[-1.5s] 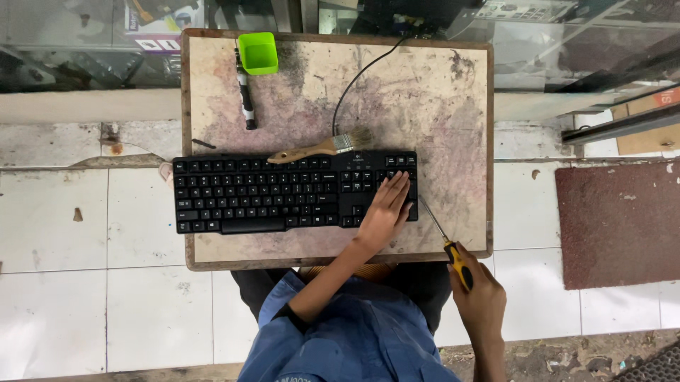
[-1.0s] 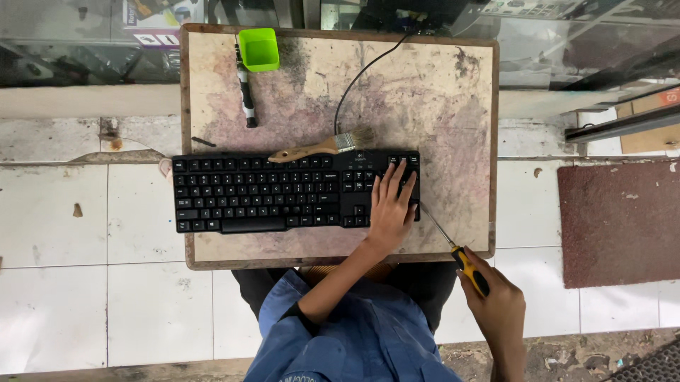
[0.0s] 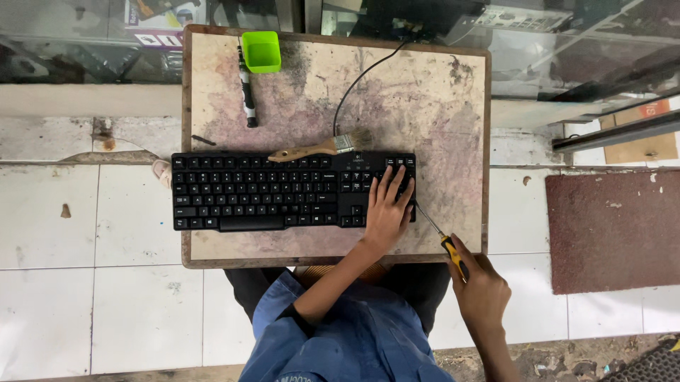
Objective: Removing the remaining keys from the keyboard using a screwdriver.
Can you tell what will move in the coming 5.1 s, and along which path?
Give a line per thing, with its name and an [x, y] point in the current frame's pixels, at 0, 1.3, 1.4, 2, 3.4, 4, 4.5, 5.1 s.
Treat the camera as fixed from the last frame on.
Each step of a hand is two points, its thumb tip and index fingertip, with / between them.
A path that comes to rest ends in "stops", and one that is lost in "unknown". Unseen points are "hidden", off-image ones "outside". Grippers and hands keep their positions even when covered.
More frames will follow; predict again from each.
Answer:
yellow and black screwdriver: [446, 242] [438, 243] [438, 244] [453, 224] [445, 228] [453, 244] [468, 237] [467, 232]
long black keycap: hidden hidden hidden hidden hidden [408, 194] [395, 185] [379, 174]
left hand: [409, 210]/[415, 186] [410, 206]/[414, 189] [409, 206]/[412, 190] [414, 202]/[414, 188] [414, 204]/[414, 188] [416, 203]/[416, 185] [405, 214]/[406, 197] [409, 225]/[408, 214]
right hand: [449, 266]/[456, 242] [439, 266]/[448, 248] [439, 268]/[448, 248] [456, 248]/[457, 225] [446, 236]/[449, 241] [463, 250]/[446, 267] [470, 248]/[485, 257] [466, 246]/[491, 254]

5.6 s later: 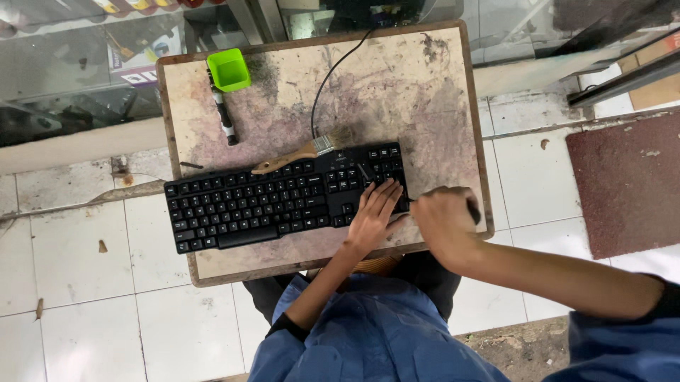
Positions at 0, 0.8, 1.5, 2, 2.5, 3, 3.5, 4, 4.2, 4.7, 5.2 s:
yellow and black screwdriver: [455, 205] [466, 202] [449, 204] [421, 177] stops
wooden-handled paintbrush: [302, 153] [302, 153] [302, 153] [302, 153] [302, 153] [302, 153] [302, 153] [302, 153] [302, 155] [366, 120] [349, 213]
long black keycap: [367, 171] [367, 171] [367, 171] [367, 171] [349, 177] [339, 181] [321, 185] [324, 186] [324, 186] [328, 187] hidden
long black keycap: hidden hidden [394, 204] [337, 185] [335, 192] [327, 190] [325, 196] [325, 197] [324, 197] [328, 198] hidden
left hand: [411, 219]/[404, 192] [410, 215]/[408, 195] [402, 215]/[395, 193] [351, 197]/[332, 170] [351, 200]/[336, 177] [336, 208]/[336, 181] [296, 194]/[322, 167] [284, 192]/[326, 166] [283, 193]/[326, 166] [291, 189]/[333, 168] [309, 188]/[342, 189]
right hand: [439, 215]/[446, 228] [464, 213]/[479, 212] [450, 228]/[456, 215] [415, 181]/[418, 169] [349, 191]/[349, 179] [341, 193]/[344, 187] [337, 197]/[339, 188] [318, 151]/[314, 140] [320, 156]/[315, 147] [350, 147]/[361, 141] [330, 210]/[337, 209]

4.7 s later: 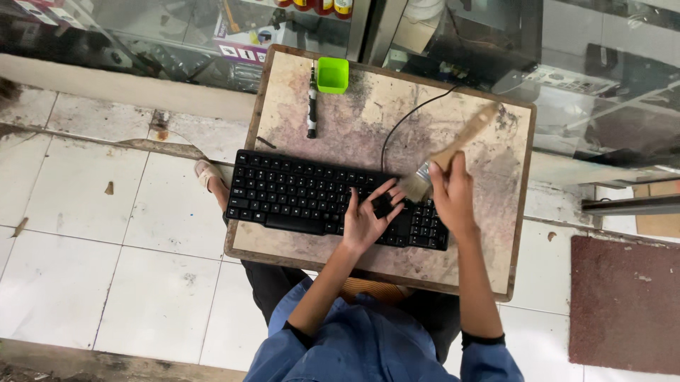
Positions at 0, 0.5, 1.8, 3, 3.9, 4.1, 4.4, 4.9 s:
wooden-handled paintbrush: [446, 155] [404, 230] [401, 250] [412, 254] [409, 244] [397, 250] [429, 237] [418, 242]
left hand: [353, 192]/[395, 187] [366, 197]/[395, 208] [377, 200]/[403, 209] [375, 202]/[402, 225] [384, 201]/[411, 207] [380, 201]/[406, 214] [375, 202]/[401, 222] [386, 201]/[408, 213]
right hand: [426, 173]/[435, 171] [390, 221]/[397, 222] [393, 237]/[398, 228] [391, 247]/[389, 235] [400, 236]/[405, 226] [383, 246]/[384, 235] [408, 237]/[402, 231] [410, 233]/[412, 221]

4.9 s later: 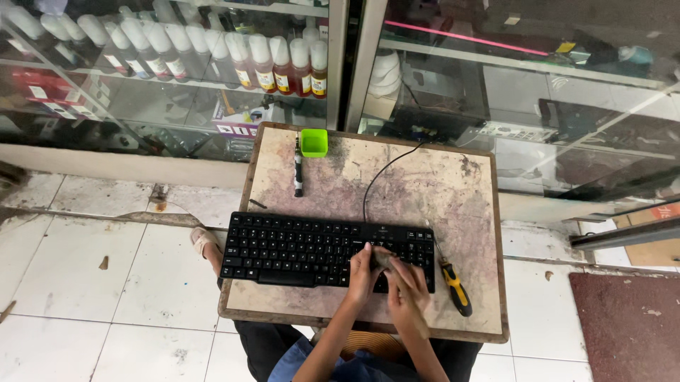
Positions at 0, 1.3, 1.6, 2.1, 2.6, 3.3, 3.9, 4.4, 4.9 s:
wooden-handled paintbrush: [402, 286] [379, 295] [397, 286] [405, 292] [413, 275] [408, 287] [417, 267] [415, 263] [410, 244]
left hand: [368, 250]/[390, 260] [361, 252]/[388, 257] [351, 251]/[379, 270] [366, 251]/[390, 251] [364, 251]/[384, 263] [356, 251]/[380, 269] [353, 253]/[381, 258] [344, 256]/[383, 248] [388, 259]/[392, 244]
right hand: [391, 278]/[392, 265] [370, 289]/[373, 277] [377, 284]/[371, 275] [388, 277]/[391, 266] [393, 278]/[388, 268] [388, 289]/[380, 280] [413, 261]/[403, 271] [388, 266]/[397, 260] [400, 255]/[398, 250]

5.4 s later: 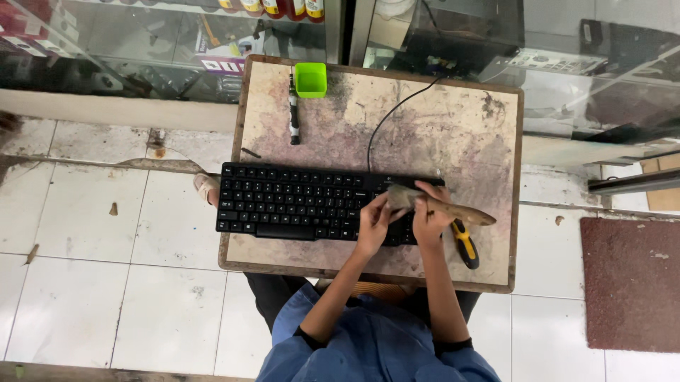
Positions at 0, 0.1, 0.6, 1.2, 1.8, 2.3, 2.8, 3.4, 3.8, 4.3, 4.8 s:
wooden-handled paintbrush: [438, 206] [443, 207] [462, 225] [400, 267] [351, 288] [373, 292] [423, 228] [459, 238] [405, 241] [437, 234] [414, 229]
long black keycap: [390, 205] [394, 199] [399, 200] hidden hidden hidden [393, 220] [388, 198] [389, 196] [394, 199] [388, 208]
left hand: [394, 208]/[400, 194] [391, 208]/[399, 196] [391, 205]/[399, 196] [365, 189]/[361, 181] [366, 191]/[365, 181] [358, 197]/[363, 188] [396, 236]/[395, 222] [393, 213]/[390, 197] [385, 211]/[389, 198] [386, 213]/[389, 204] [390, 217]/[389, 212]
right hand: [423, 201]/[417, 192] [428, 198]/[427, 193] [446, 214]/[445, 212] [398, 280]/[413, 283] [349, 306]/[353, 288] [372, 299]/[382, 304] [400, 232]/[399, 225] [450, 233]/[452, 208] [395, 239]/[397, 222] [424, 234]/[412, 224] [409, 227]/[408, 218]

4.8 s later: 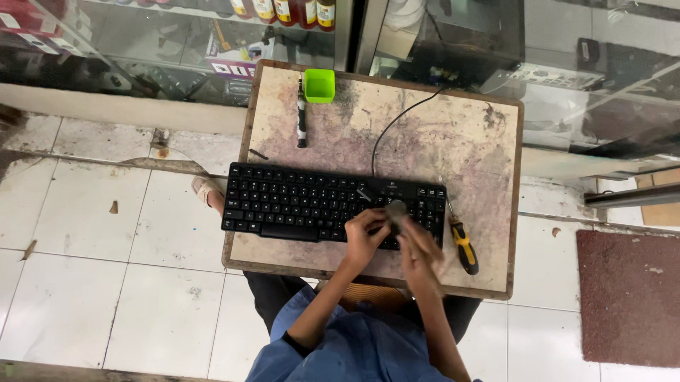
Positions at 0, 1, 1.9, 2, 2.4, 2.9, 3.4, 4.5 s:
wooden-handled paintbrush: [414, 239] [437, 233] [448, 155] [426, 152] [411, 155] stops
long black keycap: [389, 218] [388, 212] [389, 214] [388, 216] [395, 209] [428, 235] [428, 237] [423, 245]
left hand: [390, 226]/[389, 221] [391, 227]/[388, 233] [393, 225]/[390, 222] [392, 223]/[392, 218] [388, 222]/[388, 224] [405, 247]/[405, 249] [423, 251]/[423, 241] [422, 260]/[420, 251]
right hand: [409, 236]/[408, 228] [414, 228]/[411, 228] [434, 159]/[439, 166] [418, 163]/[432, 157] [394, 226]/[401, 203] [421, 248]/[430, 227] [420, 246]/[436, 233] [415, 264]/[433, 244]

